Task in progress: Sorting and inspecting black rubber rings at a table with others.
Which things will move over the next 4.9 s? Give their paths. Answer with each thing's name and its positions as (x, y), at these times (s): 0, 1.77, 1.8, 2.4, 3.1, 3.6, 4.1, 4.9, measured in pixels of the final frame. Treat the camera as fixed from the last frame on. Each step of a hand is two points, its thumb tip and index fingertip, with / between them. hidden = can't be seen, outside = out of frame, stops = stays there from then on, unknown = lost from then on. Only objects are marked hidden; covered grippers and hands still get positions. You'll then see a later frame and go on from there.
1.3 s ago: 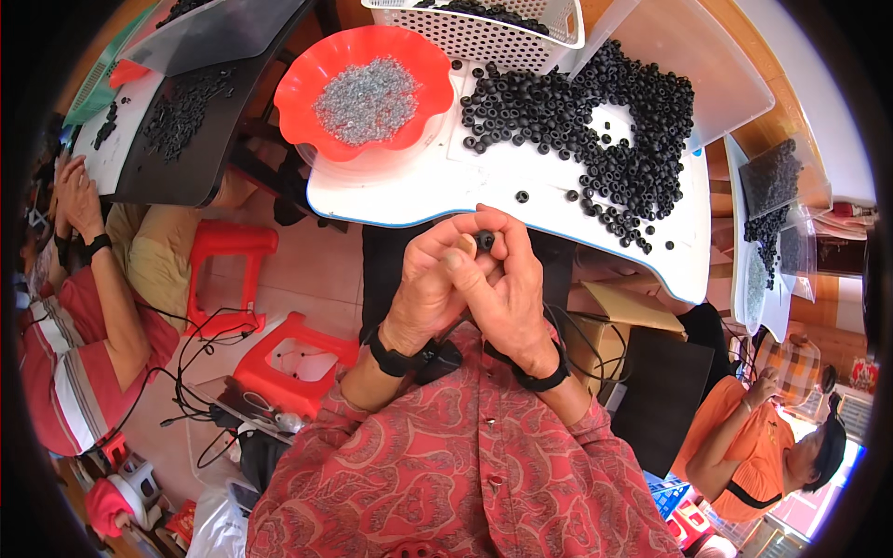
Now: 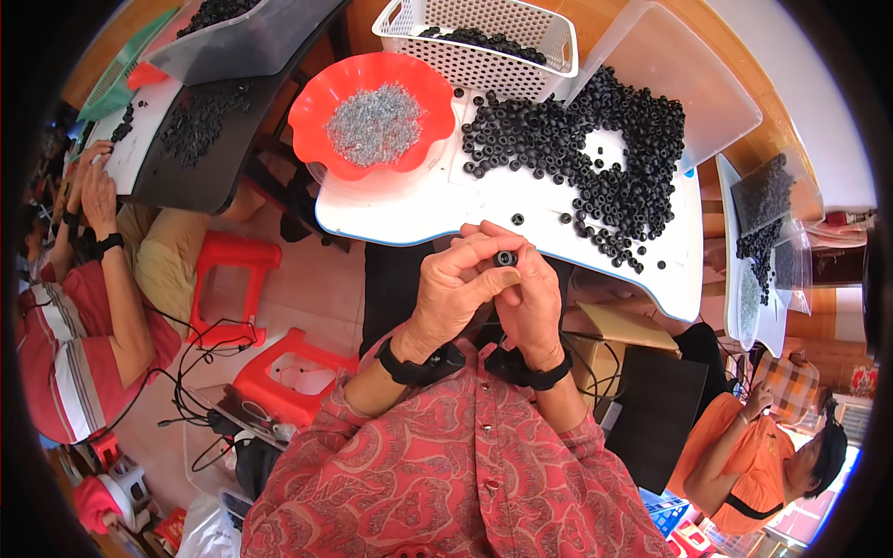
black rubber ring: (518, 219) (518, 219) (518, 219) (555, 224) hidden hidden hidden hidden
left hand: (514, 277)/(520, 242) (518, 229)/(519, 216) (517, 230)/(518, 217) (517, 234)/(518, 219) (499, 224)/(512, 215) (499, 230)/(511, 222) (504, 240)/(517, 236) (503, 238)/(517, 233)
right hand: (534, 245)/(484, 226) (553, 243)/(555, 236) (555, 243)/(556, 235) (551, 223)/(556, 223) (534, 238)/(535, 231) (522, 245)/(530, 223) (520, 251)/(530, 225) (559, 219)/(561, 211)

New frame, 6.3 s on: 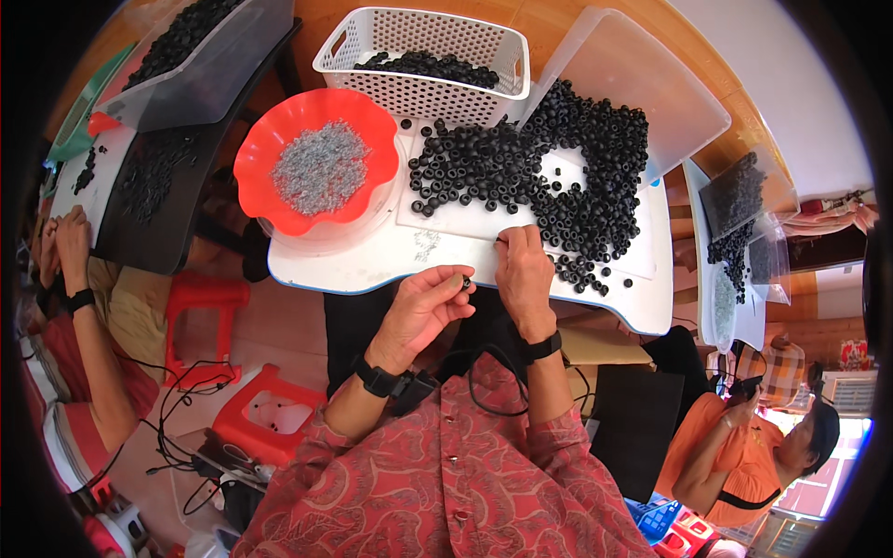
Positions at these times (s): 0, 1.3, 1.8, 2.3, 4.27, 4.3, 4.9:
right hand: (504, 243)/(507, 240) (493, 270)/(488, 254) (494, 275)/(494, 262) (489, 277)/(490, 264) (487, 278)/(489, 271) stops

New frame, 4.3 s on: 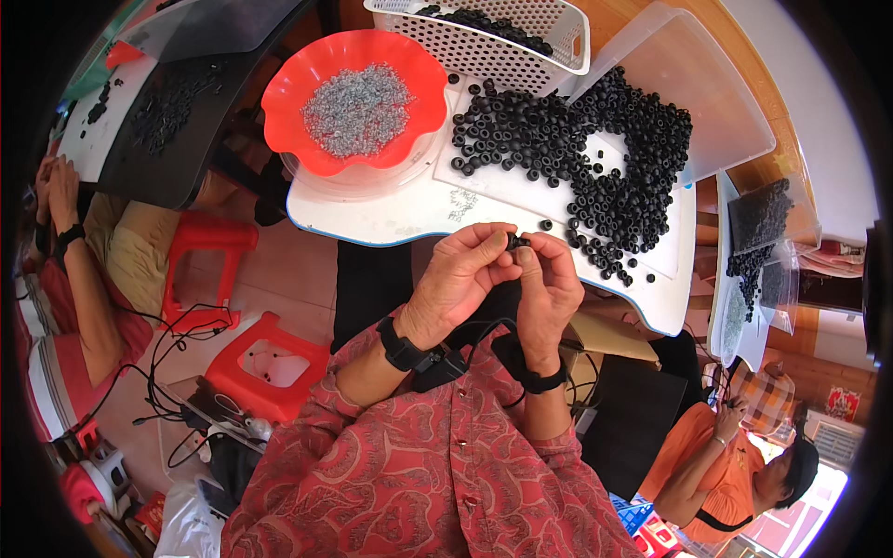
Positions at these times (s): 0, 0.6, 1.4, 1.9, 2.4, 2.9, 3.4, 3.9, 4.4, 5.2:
black rubber ring: (512, 241) (510, 242) (493, 248) (495, 249) (496, 250) (497, 250) (487, 253) (490, 251) (481, 246) (478, 239)
left hand: (495, 233)/(511, 227) (493, 234)/(508, 226) (484, 239)/(495, 220) (496, 251)/(494, 237) (491, 255)/(494, 250) (483, 249)/(493, 243) (480, 244)/(501, 244) (476, 244)/(501, 241) (468, 234)/(495, 236) (456, 232)/(485, 223)
right hand: (523, 249)/(527, 242) (521, 249)/(527, 246) (511, 256)/(514, 247) (501, 261)/(505, 254) (494, 268)/(499, 263) (510, 252)/(510, 241) (459, 253)/(472, 237) (457, 254)/(477, 239) (453, 250)/(470, 238) (490, 253)/(492, 224)

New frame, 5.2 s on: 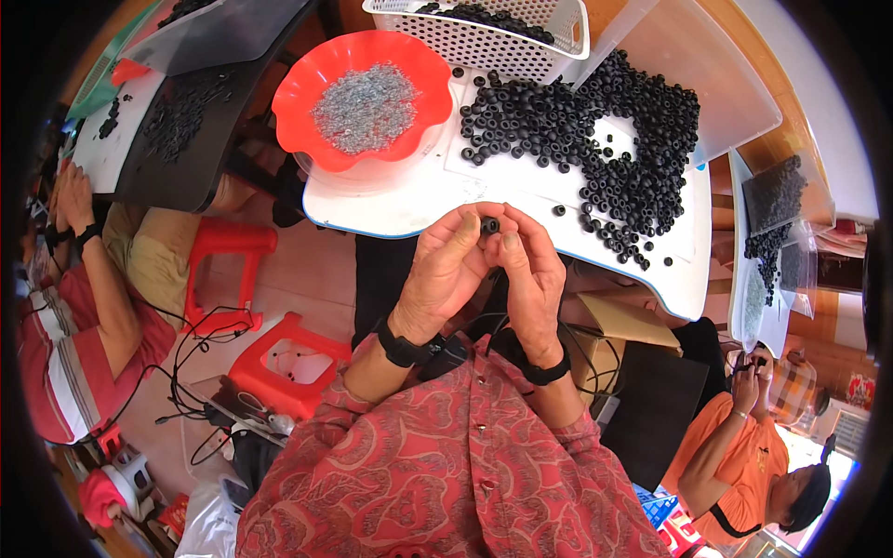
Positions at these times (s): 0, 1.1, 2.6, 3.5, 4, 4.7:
left hand: (468, 219)/(496, 209) (488, 227)/(501, 220) (491, 232)/(497, 218) (478, 225)/(493, 216) (477, 227)/(484, 219) (477, 226)/(478, 220)
right hand: (503, 238)/(504, 210) (504, 243)/(509, 231) (513, 239)/(508, 236) (504, 243)/(513, 235) (500, 243)/(501, 215) (496, 246)/(486, 223)

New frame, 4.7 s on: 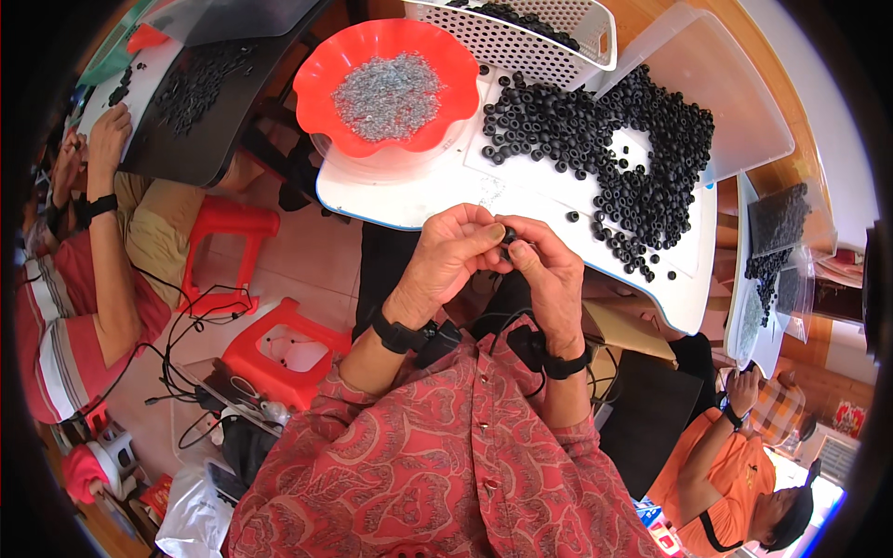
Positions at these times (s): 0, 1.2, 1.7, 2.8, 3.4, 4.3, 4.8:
black rubber ring: (508, 236) (520, 239) (524, 248) (547, 255) (541, 255) (516, 247) (510, 247)
left hand: (495, 225)/(494, 219) (521, 255)/(526, 220) (521, 258)/(530, 216) (557, 287)/(560, 216) (564, 280)/(566, 226) (508, 234)/(508, 221) (503, 237)/(510, 230)
right hand: (512, 247)/(504, 223) (522, 249)/(525, 226) (522, 266)/(530, 232) (569, 269)/(549, 234) (554, 258)/(543, 238) (509, 258)/(542, 216) (505, 257)/(542, 209)

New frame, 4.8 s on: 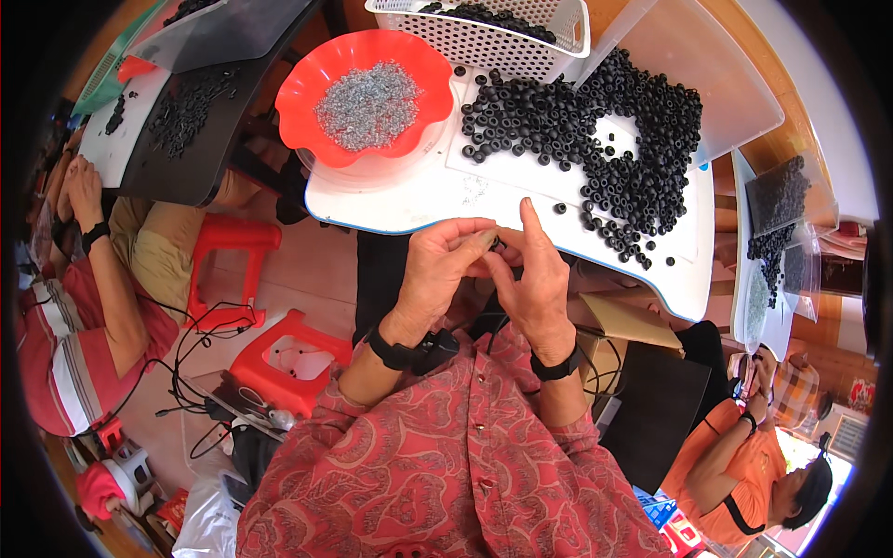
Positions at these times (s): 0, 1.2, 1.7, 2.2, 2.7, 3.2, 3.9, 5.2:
black rubber ring: (495, 243) (497, 239) (504, 242) (504, 240) (517, 233) (498, 200) hidden hidden
left hand: (488, 234)/(495, 227) (484, 227)/(491, 220) (503, 260)/(507, 209) (506, 258)/(510, 219) (502, 253)/(507, 212) (493, 191)/(501, 189) (554, 69)/(552, 76) (532, 182)/(537, 176)
right hand: (492, 253)/(523, 202) (491, 252)/(502, 225) (499, 255)/(508, 231) (498, 251)/(505, 229) (508, 246)/(522, 221) (515, 238)/(527, 214) (536, 228)/(542, 216) (535, 227)/(542, 218)

